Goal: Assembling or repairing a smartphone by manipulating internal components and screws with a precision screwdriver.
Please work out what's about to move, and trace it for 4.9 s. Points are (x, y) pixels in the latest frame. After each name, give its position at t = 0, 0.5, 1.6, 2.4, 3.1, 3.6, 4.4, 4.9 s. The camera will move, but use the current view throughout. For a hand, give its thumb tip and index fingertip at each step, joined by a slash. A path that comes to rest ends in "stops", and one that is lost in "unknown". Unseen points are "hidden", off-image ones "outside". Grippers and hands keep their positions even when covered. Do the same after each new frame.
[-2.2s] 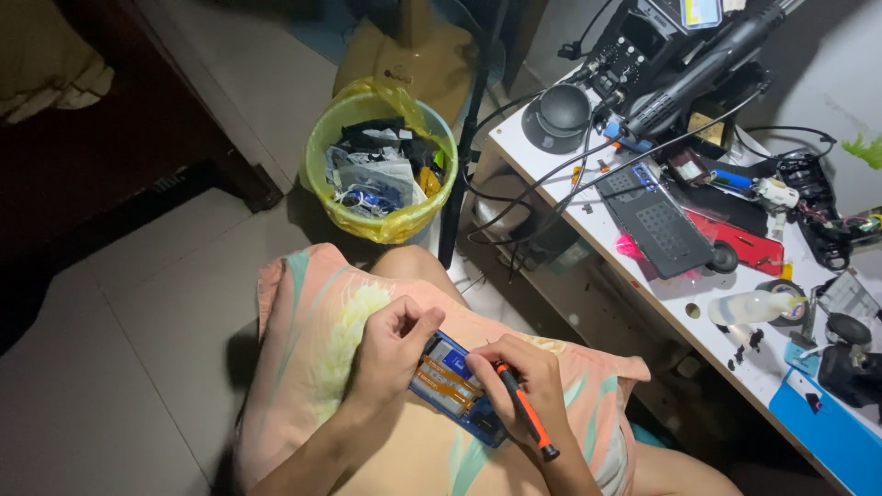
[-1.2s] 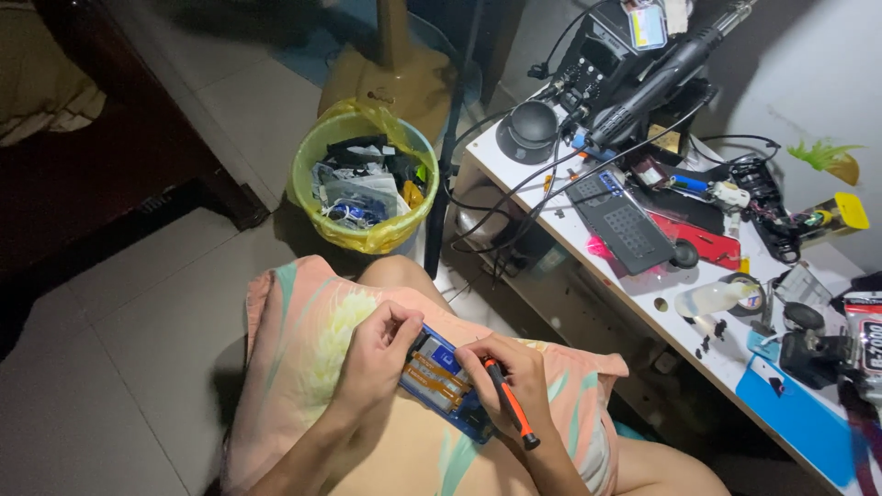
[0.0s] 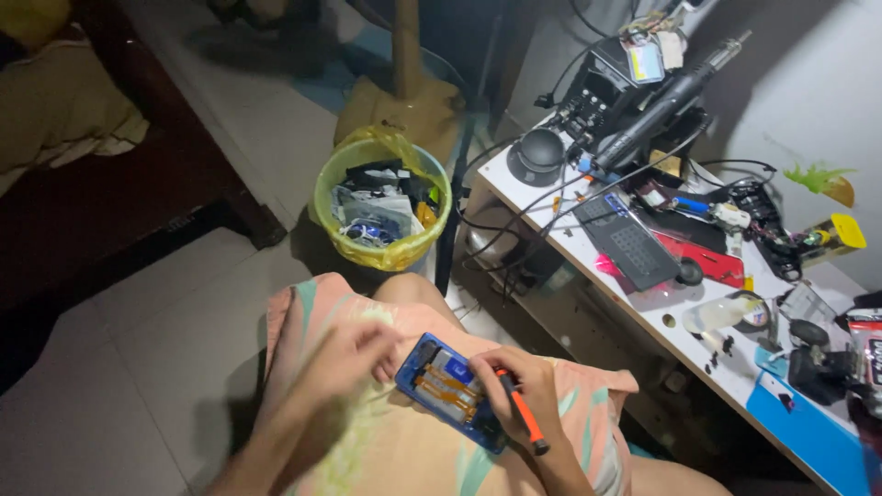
opened blue smartphone: (452, 393) (500, 343) (599, 329) (590, 343) (590, 348) (588, 353) (592, 360) (589, 362)
orange and black precision screwdriver: (521, 409) (577, 383) (709, 394) (681, 418) (685, 421) (685, 426) (695, 428) (697, 426)
left hand: (391, 342)/(401, 347) (440, 210)/(441, 230) (612, 336)/(609, 291) (612, 349)/(612, 305) (609, 357)/(609, 313) (606, 363)/(607, 317) (610, 372)/(615, 327) (605, 374)/(610, 329)
right hand: (477, 367)/(475, 368) (537, 331)/(528, 331) (646, 340)/(647, 338) (628, 377)/(627, 349) (631, 378)/(616, 351) (630, 385)/(618, 362) (640, 385)/(627, 380) (640, 376)/(639, 378)

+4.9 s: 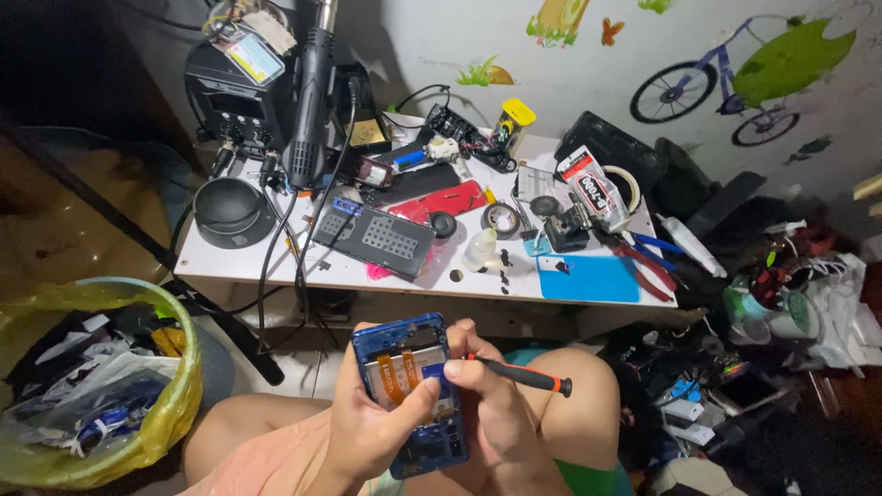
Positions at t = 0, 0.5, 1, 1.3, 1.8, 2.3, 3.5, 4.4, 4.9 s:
opened blue smartphone: (411, 393) (406, 391) (403, 389) (404, 386) (411, 388) (434, 370) (385, 379) stops
orange and black precision screwdriver: (517, 373) (508, 382) (503, 363) (500, 350) (502, 374) (541, 295) (520, 411) (527, 413) (539, 405)
small translucent squeeze bottle: (480, 249) (480, 249) (480, 249) (480, 249) (480, 249) (480, 249) (476, 371) (482, 371) (487, 352)
left hand: (431, 389)/(408, 343) (424, 385)/(402, 344) (421, 379)/(399, 336) (421, 375)/(402, 330) (424, 374)/(411, 331) (394, 367)/(421, 286) (340, 334)/(360, 270) stops
right hand: (454, 371)/(457, 367) (452, 388)/(433, 377) (447, 356)/(441, 348) (442, 335)/(445, 352) (439, 323)/(454, 353) (513, 264)/(536, 226) (468, 389)/(480, 351) (473, 393)/(484, 357) (482, 378)/(506, 330)

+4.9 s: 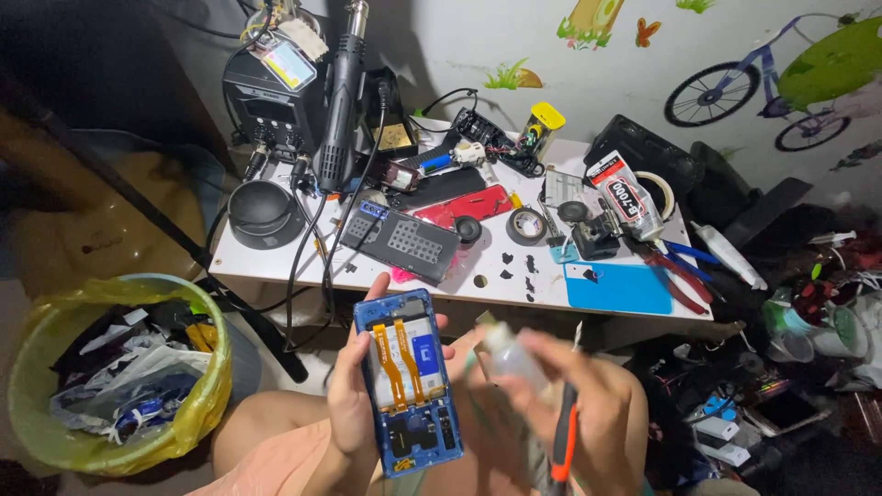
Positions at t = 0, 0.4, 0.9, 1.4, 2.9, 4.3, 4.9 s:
opened blue smartphone: (408, 382) (408, 370) (411, 378) (409, 382) (408, 396) stops
orange and black precision screwdriver: (565, 420) (529, 300) (542, 304) (509, 426) (485, 433) (493, 437) (486, 445)
small translucent squeeze bottle: (513, 362) (508, 264) (513, 259) stops
left hand: (365, 333)/(387, 272) (405, 341)/(380, 275) (421, 354)/(398, 286) (426, 364)/(402, 303) (425, 379)/(405, 321) stops
right hand: (506, 388)/(532, 340) (496, 278)/(517, 246) (505, 281)/(533, 242) (467, 392)/(482, 380) (450, 398)/(455, 388) (457, 398)/(467, 392) (455, 401)/(462, 397)

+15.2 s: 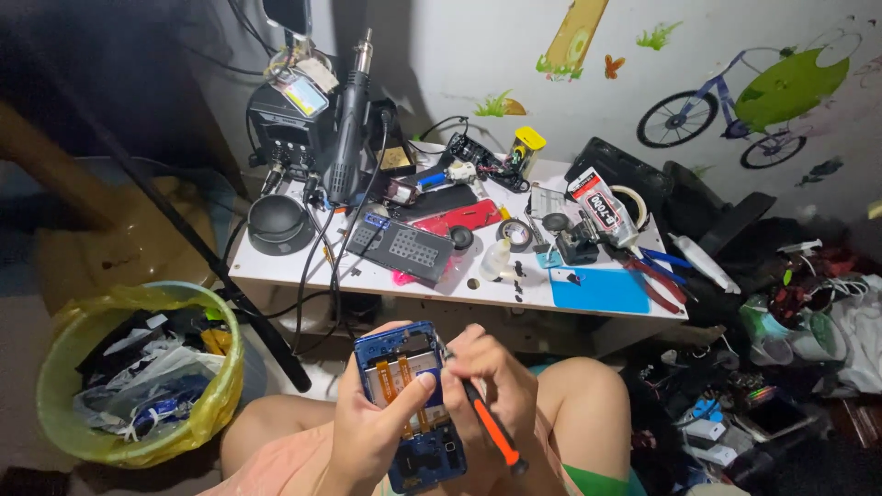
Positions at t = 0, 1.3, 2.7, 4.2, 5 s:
opened blue smartphone: (409, 405) (416, 406) (382, 377) (158, 374) (222, 375)
orange and black precision screwdriver: (484, 412) (509, 388) (454, 354) (230, 288) (310, 290)
left hand: (427, 385)/(408, 331) (438, 396)/(420, 339) (405, 364)/(384, 318) (167, 346)/(129, 313) (232, 357)/(206, 313)
right hand: (447, 380)/(454, 376) (458, 373)/(445, 375) (410, 330)/(408, 324) (179, 286)/(161, 290) (270, 308)/(280, 288)

